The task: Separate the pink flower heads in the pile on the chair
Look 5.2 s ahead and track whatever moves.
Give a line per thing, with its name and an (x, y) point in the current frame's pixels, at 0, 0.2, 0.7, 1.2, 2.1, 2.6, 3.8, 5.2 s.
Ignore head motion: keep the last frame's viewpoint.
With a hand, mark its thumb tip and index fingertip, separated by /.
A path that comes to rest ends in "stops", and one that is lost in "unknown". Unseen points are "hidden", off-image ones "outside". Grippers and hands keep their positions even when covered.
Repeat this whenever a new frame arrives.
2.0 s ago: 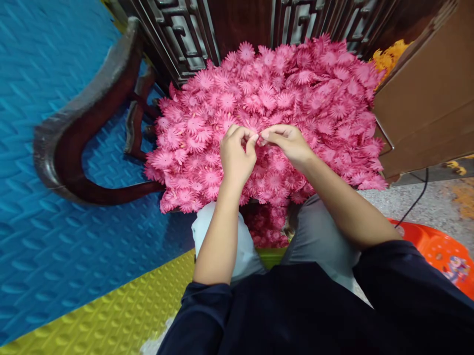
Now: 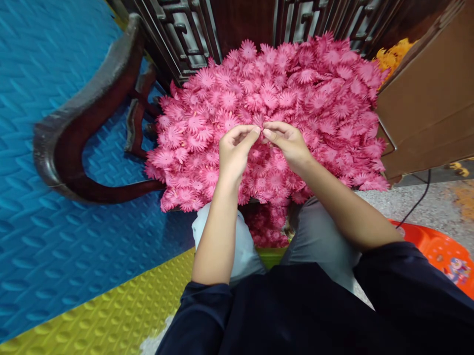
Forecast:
left hand: (259, 129)/(260, 131) (260, 131)/(262, 132) (257, 133)/(258, 140) (261, 130)/(262, 138) (266, 134)/(264, 141) (255, 133)/(257, 136) (256, 132)/(255, 136) (257, 133)/(261, 136)
right hand: (263, 131)/(261, 128) (264, 130)/(262, 126) (263, 134)/(261, 135) (266, 134)/(257, 133) (264, 136)/(269, 134) (262, 132)/(269, 133) (263, 133)/(259, 138) (263, 134)/(260, 140)

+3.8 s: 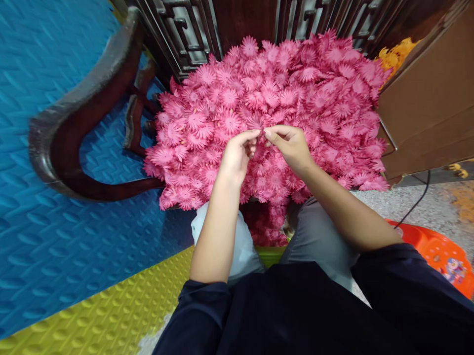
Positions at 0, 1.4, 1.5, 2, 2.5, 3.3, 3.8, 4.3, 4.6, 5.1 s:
left hand: (257, 131)/(256, 135) (258, 132)/(262, 135) (257, 131)/(261, 134) (256, 132)/(261, 136) (239, 119)/(243, 128) (263, 129)/(263, 137) (260, 135)/(261, 142) (264, 130)/(263, 142) (257, 122)/(254, 139) (266, 126)/(261, 141)
right hand: (264, 131)/(260, 136) (264, 132)/(260, 139) (265, 132)/(261, 139) (264, 130)/(262, 137) (264, 128)/(264, 136) (268, 123)/(268, 128) (268, 137)/(270, 135) (270, 138)/(272, 139) (266, 135)/(269, 135) (267, 133)/(272, 134)

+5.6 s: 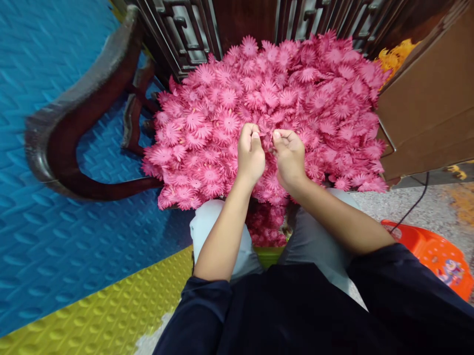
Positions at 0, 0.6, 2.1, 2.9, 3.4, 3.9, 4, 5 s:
pink fabric flower head stack: (267, 133) (270, 135) (275, 141) (260, 134) (261, 133) (267, 133) (271, 137) (261, 132)
right hand: (273, 128)/(274, 135) (266, 132)/(268, 131) (270, 140)/(276, 136) (261, 138)/(260, 131) (262, 135)/(263, 132) (265, 132)/(268, 134) (264, 136)/(266, 136) (263, 131)/(264, 131)

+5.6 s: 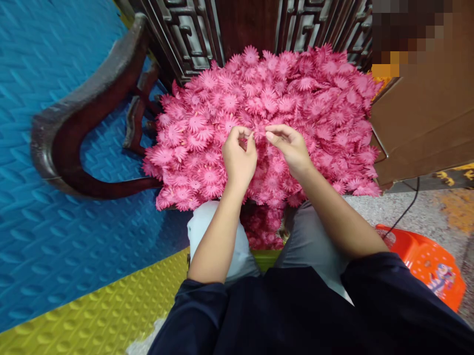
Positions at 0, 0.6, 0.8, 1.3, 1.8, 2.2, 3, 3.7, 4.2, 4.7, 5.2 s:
pink fabric flower head stack: (260, 132) (260, 132) (266, 132) (271, 137) (271, 138) (268, 136) (258, 139) (268, 136) (268, 141) (273, 142) (267, 140)
left hand: (253, 137)/(252, 136) (251, 129)/(247, 129) (257, 137)/(259, 130) (267, 142)/(267, 139) (271, 145)/(268, 139) (261, 140)/(263, 141) (252, 134)/(251, 138) (265, 134)/(263, 138) (264, 135)/(264, 139) (266, 142)/(268, 144) (258, 139)/(257, 142)
right hand: (263, 136)/(264, 132) (267, 130)/(266, 138) (270, 131)/(271, 139) (275, 134)/(274, 136) (277, 135)/(277, 135) (274, 128)/(272, 136) (265, 134)/(264, 139) (273, 128)/(267, 141) (269, 127)/(269, 142) (271, 138)/(276, 140) (265, 136)/(271, 136)

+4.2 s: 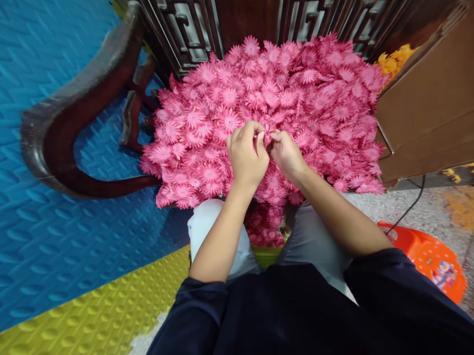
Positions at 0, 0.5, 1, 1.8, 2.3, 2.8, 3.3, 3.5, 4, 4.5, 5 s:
left hand: (265, 131)/(264, 135) (267, 139)/(268, 141) (258, 135)/(257, 138) (261, 138)/(268, 136) (264, 134)/(263, 134) (260, 137)/(261, 139) (252, 134)/(252, 137) (249, 130)/(251, 134) (258, 136)/(261, 136) (263, 136)/(264, 138) (258, 132)/(258, 136)
right hand: (269, 122)/(269, 139) (271, 134)/(277, 136) (265, 132)/(272, 132) (271, 128)/(273, 132) (267, 133)/(268, 135) (266, 136)/(267, 138) (264, 131)/(269, 137) (264, 132)/(268, 135) (265, 137)/(267, 138) (269, 135)/(271, 138) (265, 125)/(275, 136)

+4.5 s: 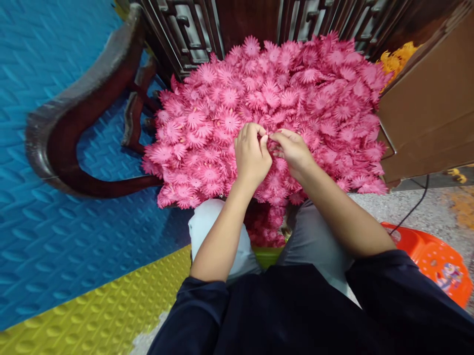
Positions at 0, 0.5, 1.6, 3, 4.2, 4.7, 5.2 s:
pink fabric flower head stack: (269, 138) (266, 131) (267, 133) (265, 133) (271, 138) (276, 137) (276, 129)
left hand: (263, 135)/(264, 138) (258, 132)/(258, 136) (258, 135)/(258, 130) (256, 134)/(260, 130) (269, 140)/(266, 144) (275, 146)/(272, 146) (270, 134)/(269, 137)
right hand: (269, 135)/(271, 138) (265, 125)/(275, 135) (269, 131)/(276, 133) (269, 132)/(275, 135) (275, 139)/(275, 135) (278, 137)/(277, 134) (279, 116)/(272, 124)

